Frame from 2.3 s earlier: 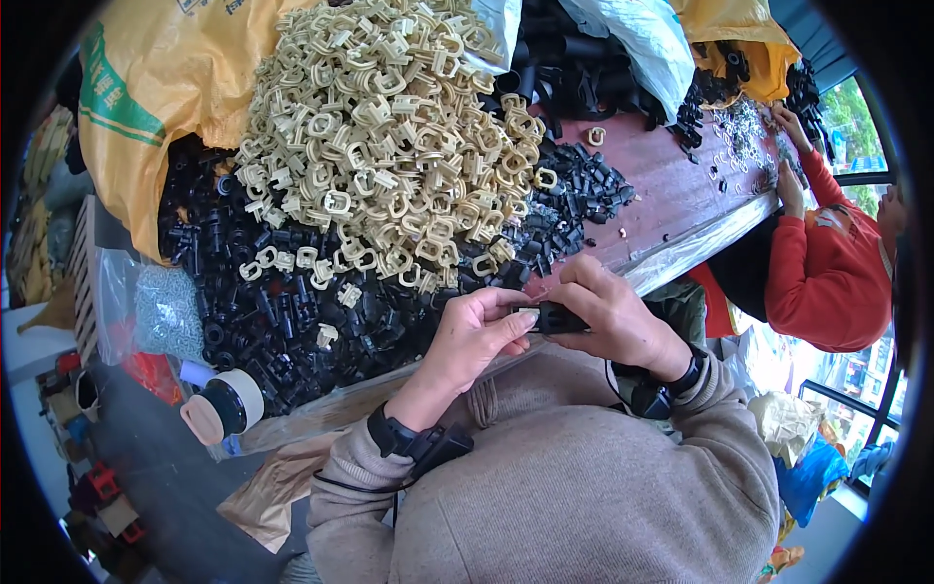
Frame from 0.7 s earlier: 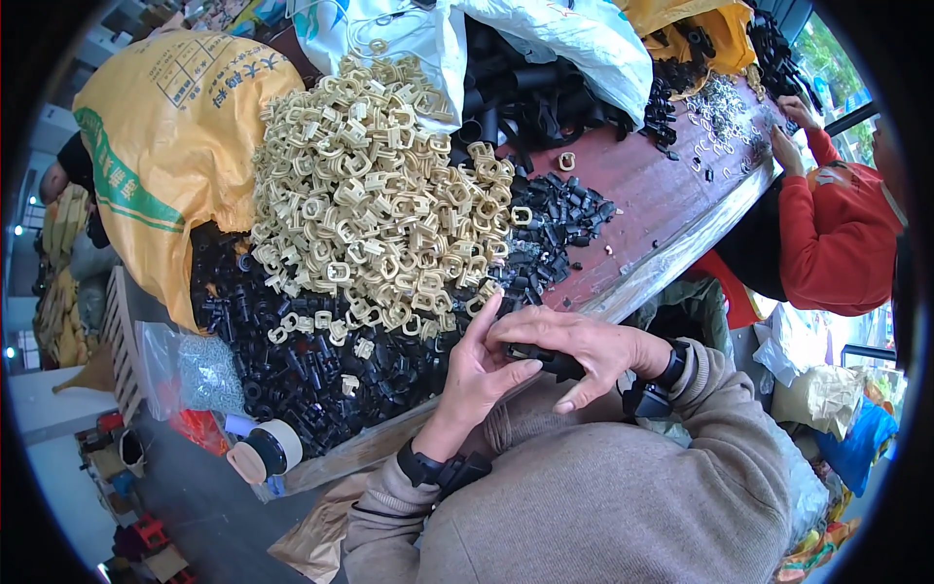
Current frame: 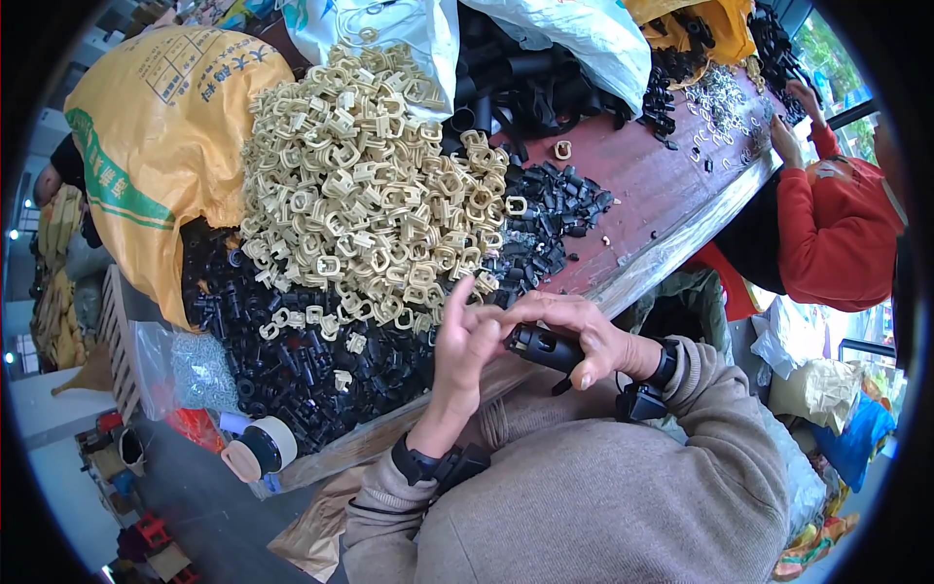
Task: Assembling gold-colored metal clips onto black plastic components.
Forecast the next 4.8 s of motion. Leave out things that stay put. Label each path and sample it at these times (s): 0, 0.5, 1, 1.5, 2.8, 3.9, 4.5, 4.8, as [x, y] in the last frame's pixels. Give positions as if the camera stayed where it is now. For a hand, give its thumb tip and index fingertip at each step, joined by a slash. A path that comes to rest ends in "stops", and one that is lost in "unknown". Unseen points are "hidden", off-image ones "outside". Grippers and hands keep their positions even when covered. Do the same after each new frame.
black tubular plastic housing: [547, 347] [541, 378] [560, 399] [555, 370] hidden hidden hidden hidden
black plastic valve stem: hidden hidden hidden hidden hidden [381, 355] [417, 360] [459, 351]
left hand: [497, 328]/[476, 282] [523, 316]/[513, 257] [567, 353]/[531, 265] [546, 336]/[520, 268] [326, 345]/[307, 326] [371, 346]/[393, 327] [405, 355]/[429, 332] [443, 362]/[455, 332]
right hand: [582, 401]/[506, 321] [573, 420]/[505, 356] [566, 440]/[524, 369] [560, 402]/[527, 355] [554, 310]/[549, 302] [541, 299]/[541, 291] [550, 310]/[551, 304] [544, 316]/[543, 309]

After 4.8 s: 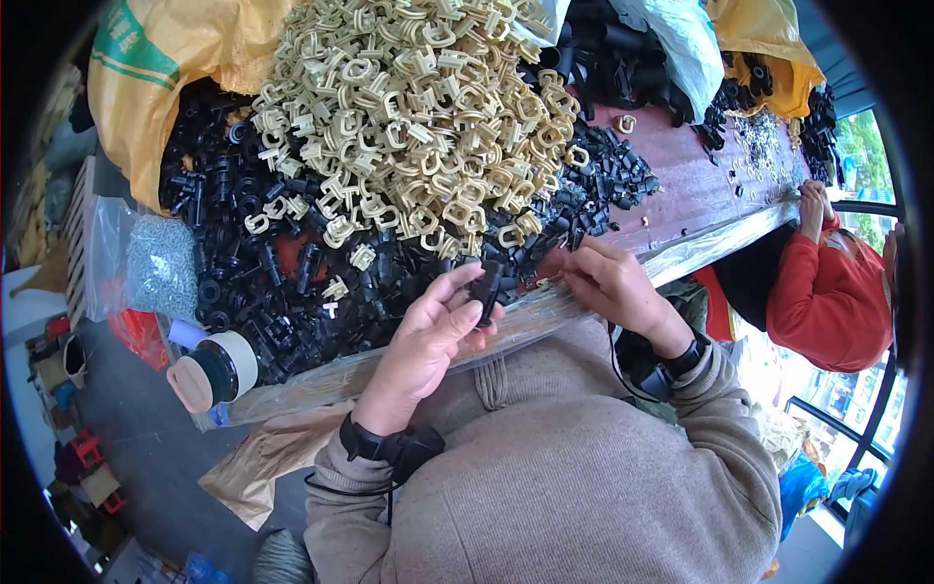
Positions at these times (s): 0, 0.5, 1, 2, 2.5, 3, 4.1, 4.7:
black plastic valve stem: [486, 291] [517, 287] [524, 295] [502, 265] [506, 255] [503, 259] [525, 278] [492, 273]
small metal spring: hidden hidden hidden [548, 223] [531, 285] [528, 285] hidden hidden
left hand: [469, 299]/[481, 269] [493, 296]/[509, 284] [515, 313]/[525, 295] [483, 281]/[501, 265] [487, 274]/[506, 256] [489, 283]/[502, 260] [510, 294]/[525, 277] [481, 291]/[493, 274]
right hand: [573, 277]/[575, 269] [528, 315]/[528, 303] [532, 324]/[537, 312] [562, 225]/[567, 235] [539, 268]/[544, 277] [538, 277]/[548, 282] [546, 301]/[545, 286] [531, 247]/[526, 233]

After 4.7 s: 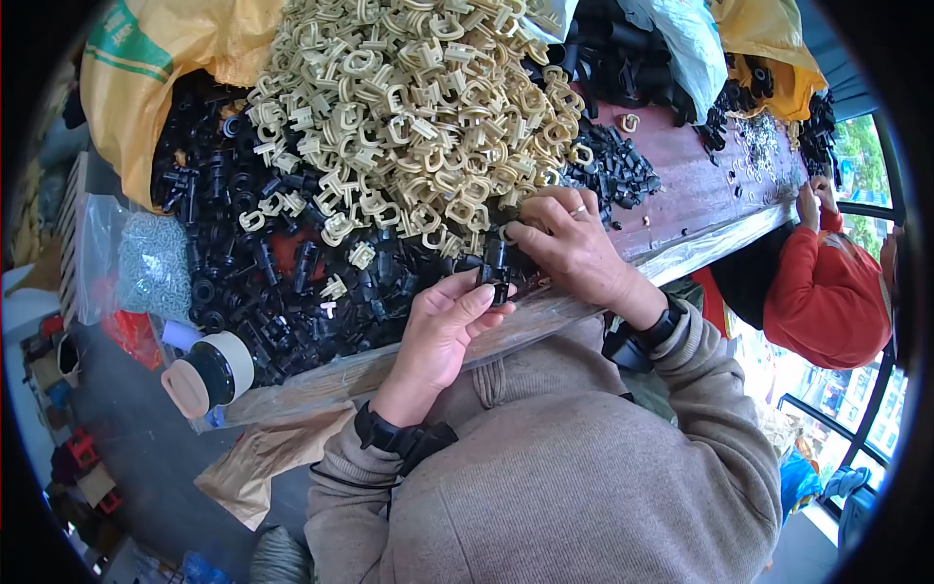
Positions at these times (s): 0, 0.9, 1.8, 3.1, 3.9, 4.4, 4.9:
black plastic valve stem: [495, 272] [518, 288] [519, 278] stops
beige plastic clip: [581, 153] [581, 153] [581, 153] [580, 155] [544, 285] [550, 268] [549, 293]
left hand: [484, 291]/[496, 273] [496, 299]/[512, 282] [500, 296]/[508, 279] [508, 299]/[520, 283] [501, 298]/[521, 276] [505, 294]/[520, 275] [513, 300]/[519, 273]
right hand: [534, 246]/[530, 232] [547, 308]/[532, 297] [540, 296]/[537, 287] [588, 182]/[595, 162] [549, 292]/[547, 283] [547, 275]/[544, 261] [554, 290]/[544, 288]

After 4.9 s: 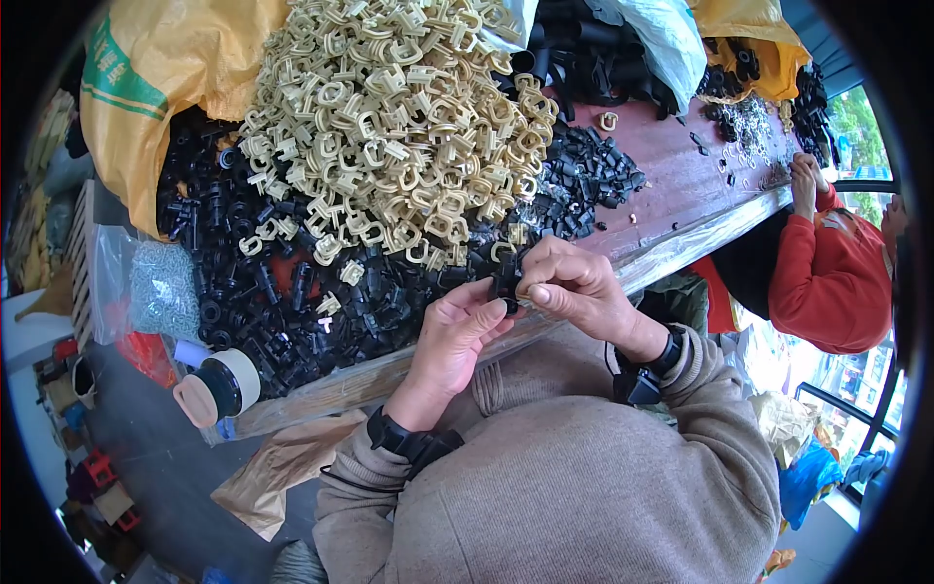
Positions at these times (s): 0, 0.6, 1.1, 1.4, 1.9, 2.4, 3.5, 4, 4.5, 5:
black plastic valve stem: [506, 282] [510, 283] [513, 284] [508, 285] [496, 281] [494, 277] [523, 274] [524, 287] [516, 271] [519, 281]
beige plastic clip: [525, 298] [512, 303] [516, 296] [504, 303] [495, 299] [493, 295] [520, 298] [514, 292] [502, 275] [502, 290]
black tubular plastic housing: hidden hidden hidden hidden hidden hidden hidden hidden [595, 83] [629, 192]
right hand: [532, 295]/[525, 293] [518, 300]/[509, 291] [521, 298]/[522, 281] [592, 228]/[595, 215] [594, 211]/[597, 202] [588, 222]/[591, 211] [534, 306]/[533, 277] [542, 301]/[544, 276] [587, 89]/[602, 65] [635, 195]/[631, 179]

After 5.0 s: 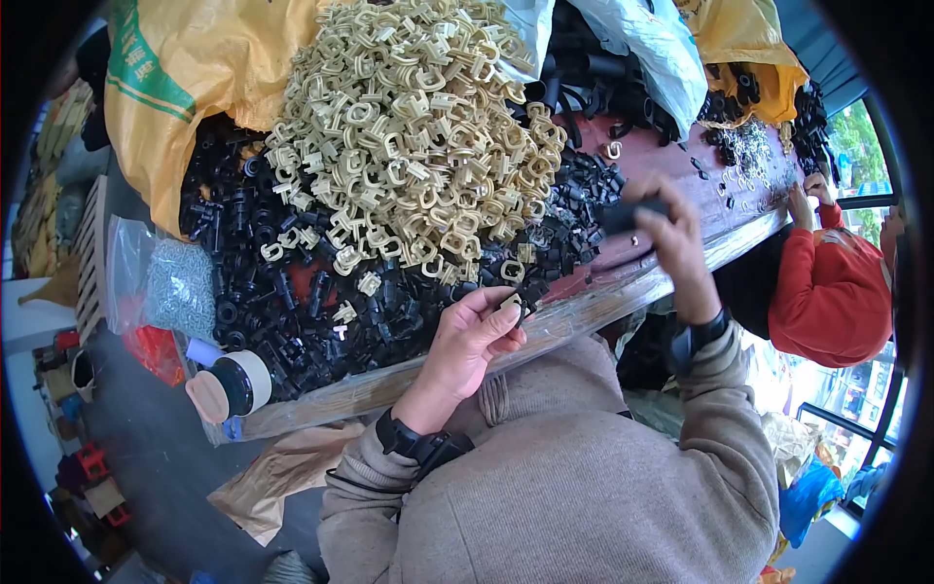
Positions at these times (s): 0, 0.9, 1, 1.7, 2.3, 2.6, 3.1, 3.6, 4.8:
black tubular plastic housing: [630, 215] [579, 279] [585, 278] [561, 292] [552, 318] [541, 305] [556, 346] [541, 348] hidden
left hand: [512, 307]/[519, 292] [509, 304]/[516, 288] [509, 305]/[516, 289] [512, 302]/[519, 291] [521, 319]/[528, 302] [514, 303]/[519, 287] [528, 329]/[516, 284] [511, 265]/[526, 237] [313, 298]/[302, 278]
right hand: [636, 217]/[632, 202] [559, 300]/[569, 249] [566, 296]/[578, 244] [560, 316]/[565, 281] [544, 341]/[549, 306] [539, 331]/[536, 279] [570, 403]/[502, 330] [542, 383]/[508, 337] [622, 301]/[620, 290]

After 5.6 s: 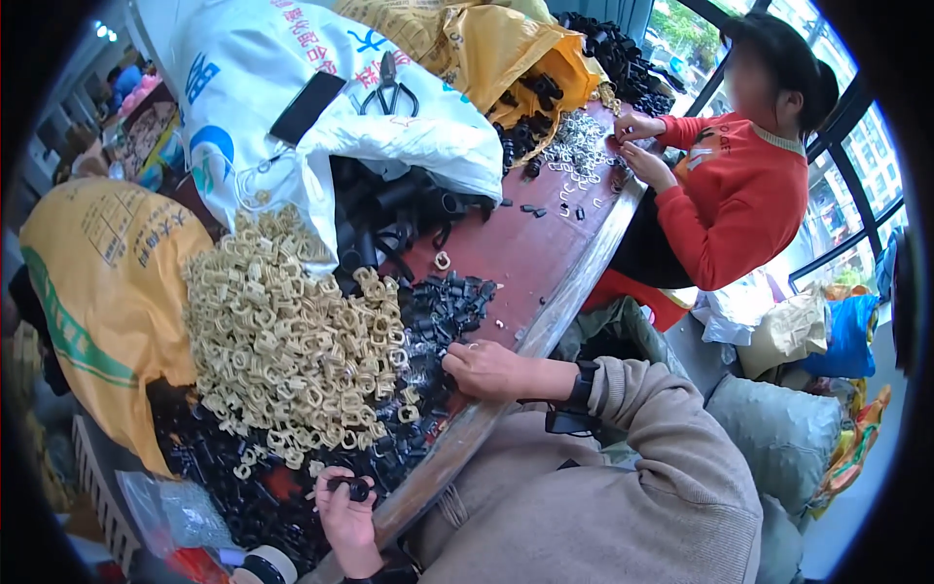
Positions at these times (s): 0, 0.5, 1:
black plastic valve stem: [350, 486] [383, 444] [386, 434]
left hand: [342, 487]/[335, 468] [395, 450]/[375, 419] [403, 433]/[394, 415]
right hand: [460, 377]/[458, 369] [439, 393]/[429, 386] [418, 419]/[413, 409]

